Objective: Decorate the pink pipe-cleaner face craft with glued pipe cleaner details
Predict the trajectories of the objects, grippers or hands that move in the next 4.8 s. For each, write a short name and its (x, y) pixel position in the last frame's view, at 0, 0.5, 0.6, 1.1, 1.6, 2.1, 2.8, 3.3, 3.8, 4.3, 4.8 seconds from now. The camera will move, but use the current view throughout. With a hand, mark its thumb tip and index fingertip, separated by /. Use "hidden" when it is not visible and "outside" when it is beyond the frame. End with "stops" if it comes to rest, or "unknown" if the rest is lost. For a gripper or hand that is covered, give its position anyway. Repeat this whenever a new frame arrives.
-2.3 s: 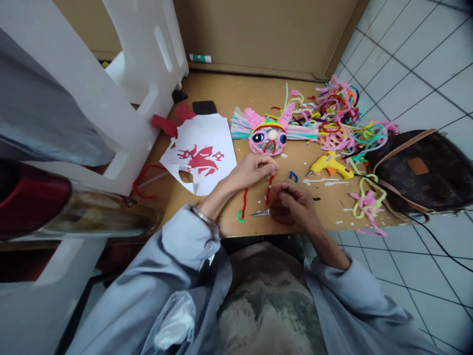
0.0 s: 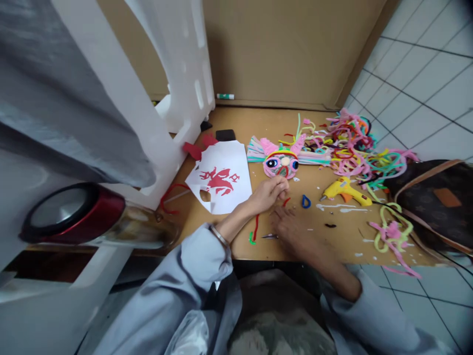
right hand: (280, 222)/(270, 224) (298, 185)/(299, 184) (294, 176)/(293, 175) (285, 183)/(279, 183) (285, 186)/(283, 192) (286, 183)/(284, 189) (283, 183)/(284, 188) (294, 179)/(291, 176) (290, 182)/(288, 177) (292, 179)/(288, 176) (289, 185)/(288, 192)

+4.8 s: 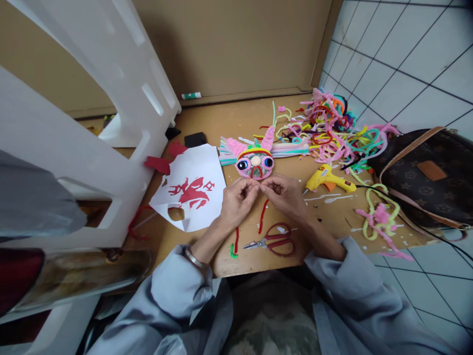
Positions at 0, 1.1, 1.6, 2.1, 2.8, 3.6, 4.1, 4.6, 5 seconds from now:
red-handled scissors: (272, 241) (272, 241) (272, 241) (272, 241) (268, 244) (248, 183) (244, 189) (247, 188) (249, 188)
tiny white craft piece: (260, 183) (262, 184) (259, 184) (258, 186) (247, 177) (220, 162) (229, 169) stops
left hand: (259, 186)/(258, 193) (261, 187)/(260, 190) (256, 188)/(258, 189) (256, 189)/(259, 190) (246, 179)/(246, 182) (217, 163)/(223, 166) (227, 165)/(228, 175) (231, 167)/(230, 176) (227, 165)/(230, 172)
right hand: (262, 187)/(263, 194) (261, 186)/(263, 190) (264, 187)/(257, 192) (266, 189)/(260, 193) (282, 251)/(265, 244) (225, 194)/(230, 168) (224, 193)/(233, 194) (228, 193)/(237, 195) (235, 187)/(242, 194)

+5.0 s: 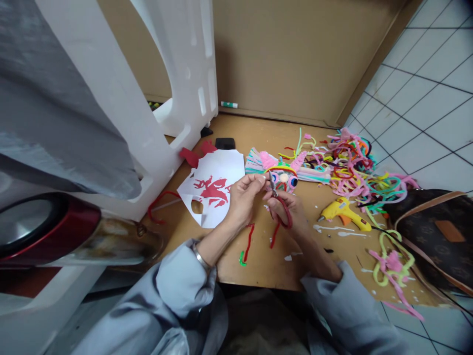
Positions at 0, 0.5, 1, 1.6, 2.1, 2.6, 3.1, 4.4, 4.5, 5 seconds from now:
tiny white craft piece: (267, 178) (272, 185) (257, 172) (265, 181) (265, 181) (265, 182) (266, 181) (263, 189) stops
left hand: (269, 177)/(264, 183) (275, 183)/(271, 188) (259, 172)/(254, 175) (269, 180)/(263, 186) (268, 182)/(263, 188) (267, 183)/(263, 187) (268, 182)/(264, 187) (263, 191)/(261, 191) stops
right hand: (268, 198)/(267, 205) (280, 197)/(270, 215) (270, 204)/(265, 202) (262, 204)/(264, 206) (261, 204)/(266, 209) (260, 203)/(267, 210) (261, 204)/(268, 209) (266, 212)/(270, 214) stops

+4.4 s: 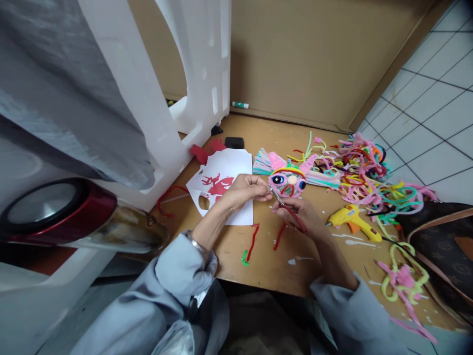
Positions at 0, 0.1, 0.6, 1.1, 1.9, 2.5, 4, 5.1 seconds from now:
red-handled scissors: (285, 207) (286, 208) (285, 209) (292, 202) (296, 204) (309, 197) stops
tiny white craft piece: (271, 189) (271, 190) (271, 191) (272, 192) (281, 207) (289, 199) stops
left hand: (270, 192)/(268, 192) (270, 192)/(268, 193) (270, 194)/(267, 193) (272, 194)/(270, 194) (283, 210)/(280, 210) (295, 206)/(285, 203) (295, 200)/(286, 199) (294, 196)/(286, 203)
right hand: (272, 213)/(276, 215) (273, 213)/(275, 215) (272, 214)/(277, 216) (276, 206)/(279, 204) (277, 211)/(282, 199) (290, 197)/(294, 192) (290, 198)/(298, 189) (289, 195)/(298, 189)

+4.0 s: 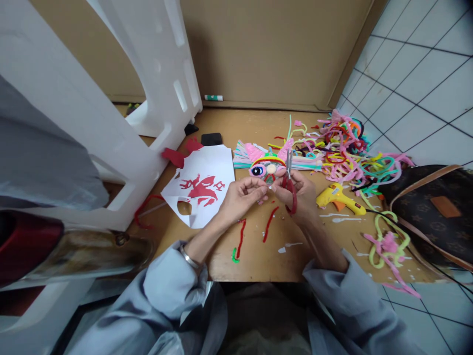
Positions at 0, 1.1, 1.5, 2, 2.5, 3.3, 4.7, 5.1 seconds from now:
red-handled scissors: (290, 181) (288, 183) (287, 182) (290, 185) (280, 186) (275, 196) stops
tiny white craft piece: (269, 187) (268, 186) (268, 185) (269, 185) (259, 179) stops
left hand: (273, 189)/(266, 189) (272, 185)/(267, 193) (272, 185)/(267, 193) (273, 186)/(268, 192) (261, 177)/(258, 183) (259, 183)/(254, 186) (263, 183)/(258, 185) (262, 180)/(258, 183)
right hand: (267, 188)/(276, 177) (266, 185)/(276, 177) (265, 185)/(276, 177) (268, 185)/(279, 177) (264, 188)/(265, 185) (260, 207)/(266, 206) (257, 203)/(264, 204) (257, 203)/(265, 204)

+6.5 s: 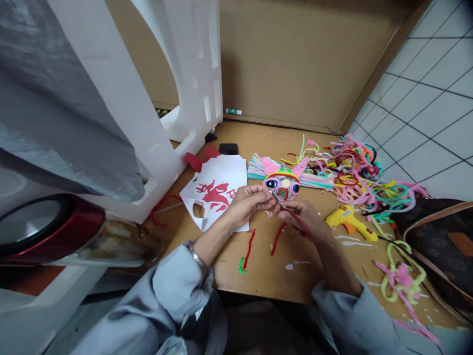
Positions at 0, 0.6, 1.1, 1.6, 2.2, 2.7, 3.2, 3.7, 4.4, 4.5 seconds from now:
red-handled scissors: (287, 210) (289, 215) (290, 217) (301, 205) (291, 215) (300, 206) (305, 202) (303, 203) (285, 211) (285, 210)
tiny white craft piece: (272, 195) (270, 202) (269, 203) (275, 210) (276, 217) (282, 211) (287, 207) (286, 204) (273, 190) (272, 189)
left hand: (276, 195)/(270, 197) (274, 207)/(269, 206) (273, 208)/(267, 207) (278, 217)/(273, 214) (276, 223)/(275, 223) (281, 218)/(279, 212) (294, 210)/(285, 210) (291, 209)/(283, 210) (277, 191)/(271, 195) (276, 192)/(271, 195)
right hand: (274, 217)/(279, 219) (280, 226)/(276, 223) (279, 232)/(282, 228) (281, 214)/(284, 198) (274, 222)/(275, 207) (280, 214)/(285, 203) (284, 206)/(291, 197) (282, 208)/(287, 198) (269, 218)/(276, 215) (269, 217)/(275, 215)

